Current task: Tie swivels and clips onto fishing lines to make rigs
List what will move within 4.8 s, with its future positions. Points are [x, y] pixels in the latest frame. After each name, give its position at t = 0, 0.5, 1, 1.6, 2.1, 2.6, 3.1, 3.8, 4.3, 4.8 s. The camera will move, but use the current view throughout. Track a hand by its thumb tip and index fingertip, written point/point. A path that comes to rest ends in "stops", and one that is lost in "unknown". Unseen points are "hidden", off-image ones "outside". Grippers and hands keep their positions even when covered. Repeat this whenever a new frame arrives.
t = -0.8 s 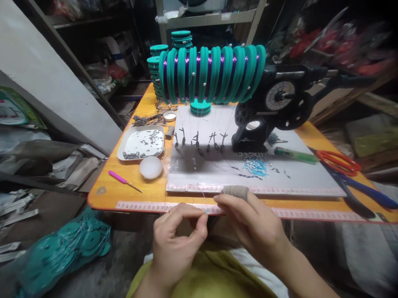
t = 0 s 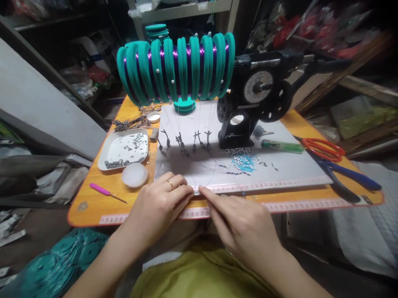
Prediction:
fishing line rig with sinker and swivel: [185, 152] [182, 150] [180, 151] [188, 163] [195, 168] [181, 167] [194, 165] [202, 171] [215, 171] [176, 174]
left hand: [190, 194]/[192, 194] [191, 194]/[192, 194] [189, 197]/[195, 196] [219, 229]/[215, 224] [227, 240]/[225, 246] [209, 223]/[201, 232] [187, 212]/[199, 210] [217, 231]/[209, 236] [207, 227]/[221, 224] [221, 229]/[218, 240]
right hand: [214, 204]/[201, 188] [241, 206]/[228, 186] [269, 219]/[256, 198] [224, 265]/[211, 258] [279, 250]/[267, 248] [226, 217]/[215, 214] [202, 195]/[194, 203] [225, 221]/[212, 241] [221, 211]/[210, 215] [242, 215]/[232, 218]

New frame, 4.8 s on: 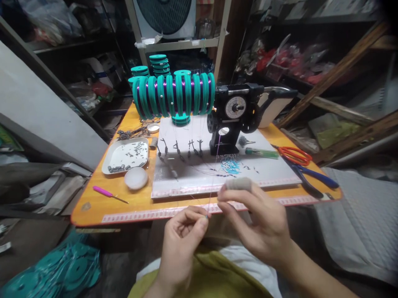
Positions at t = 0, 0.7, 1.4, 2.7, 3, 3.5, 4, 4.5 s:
fishing line rig with sinker and swivel: [173, 172] [196, 174] [189, 174] [202, 172] [200, 171] [204, 172] [188, 171] [201, 171]
left hand: [209, 216]/[207, 227] [231, 223]/[232, 231] [193, 221]/[202, 225] [194, 221]/[204, 225] [204, 226]/[206, 234] [205, 219]/[204, 230] [205, 220]/[197, 233] [200, 226]/[211, 231]
right hand: [224, 201]/[216, 203] [248, 234]/[235, 225] [204, 211]/[195, 207] [209, 202]/[198, 207] [208, 203]/[197, 203] [212, 217]/[206, 221] [211, 227]/[210, 229] [203, 200]/[198, 208]

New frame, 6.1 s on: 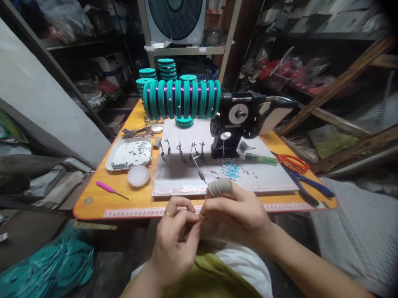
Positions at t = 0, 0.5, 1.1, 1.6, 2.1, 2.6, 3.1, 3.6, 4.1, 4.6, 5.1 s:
fishing line rig with sinker and swivel: [201, 175] [194, 171] [200, 175] [194, 171] [199, 168] [200, 169] [197, 176] [187, 169] [193, 170] [196, 175] [193, 172]
left hand: [199, 222]/[203, 228] [204, 221]/[197, 233] [192, 223]/[201, 228] [202, 220]/[198, 229] [208, 226]/[209, 233] [204, 230]/[212, 235] [198, 231]/[209, 231] [198, 223]/[197, 231] [210, 226]/[208, 236] [196, 228]/[208, 230] [185, 214]/[193, 218]
right hand: [207, 211]/[201, 216] [210, 227]/[204, 226] [203, 206]/[197, 215] [211, 219]/[208, 225] [221, 232]/[213, 230] [218, 231]/[213, 222] [207, 207]/[198, 212] [198, 230]/[198, 227] [232, 238]/[214, 235] [207, 218]/[197, 219] [203, 214]/[194, 204]

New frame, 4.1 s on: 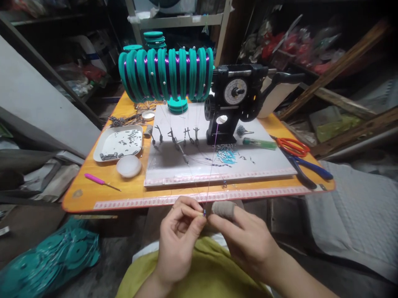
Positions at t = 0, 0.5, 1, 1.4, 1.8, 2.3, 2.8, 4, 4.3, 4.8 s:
left hand: [202, 215]/[201, 225] [187, 218]/[199, 220] [175, 204]/[183, 208] [185, 206]/[184, 217] [192, 208]/[191, 218] [180, 191]/[183, 195] [193, 192]/[193, 195] [190, 201]/[195, 196] [163, 197]/[166, 194] [182, 211]/[191, 202]
right hand: [225, 225]/[207, 224] [198, 207]/[188, 209] [194, 203]/[184, 194] [197, 209]/[188, 209] [205, 208]/[199, 210] [204, 197]/[202, 201] [203, 199]/[200, 198] [194, 200]/[189, 194] [204, 196]/[196, 197] [198, 207]/[192, 205]

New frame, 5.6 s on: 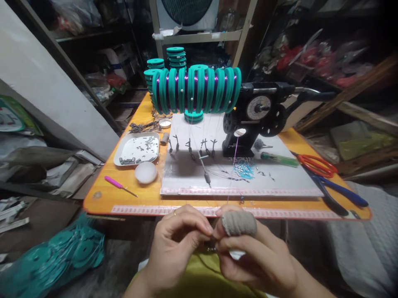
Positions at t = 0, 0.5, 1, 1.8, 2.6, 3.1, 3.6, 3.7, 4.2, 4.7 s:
blue and black pliers: [332, 190] [332, 190] [332, 190] [332, 190] [332, 190] [332, 190] [334, 233] [271, 245] [213, 244] [214, 244]
pink-handled hook tool: [117, 185] [117, 185] hidden hidden hidden hidden [185, 253] [183, 253] [178, 226] [179, 225]
fishing line rig with sinker and swivel: [207, 177] [192, 181] [202, 174] [206, 174] [183, 184] [185, 173] [186, 166] [182, 170] stops
left hand: [209, 228]/[211, 237] [151, 218]/[151, 212] [145, 229]/[153, 226] [209, 223]/[217, 221] unknown
right hand: [226, 240]/[220, 252] [197, 248]/[186, 253] [215, 225]/[215, 230] [220, 217]/[222, 219] [196, 216]/[192, 212] [317, 187]/[326, 170] [304, 244]/[292, 220] [270, 251]/[262, 229] [212, 246]/[208, 228] [215, 248]/[209, 228]

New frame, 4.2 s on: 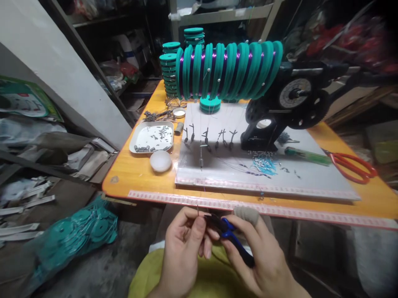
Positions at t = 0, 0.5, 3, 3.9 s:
blue and black pliers: [231, 237] [234, 237] [383, 200] [383, 200]
fishing line rig with sinker and swivel: [201, 162] [200, 161] [216, 176] [216, 168]
right hand: [229, 239]/[225, 220] [232, 241]/[227, 220] [213, 223]/[185, 184] [215, 178]/[197, 169]

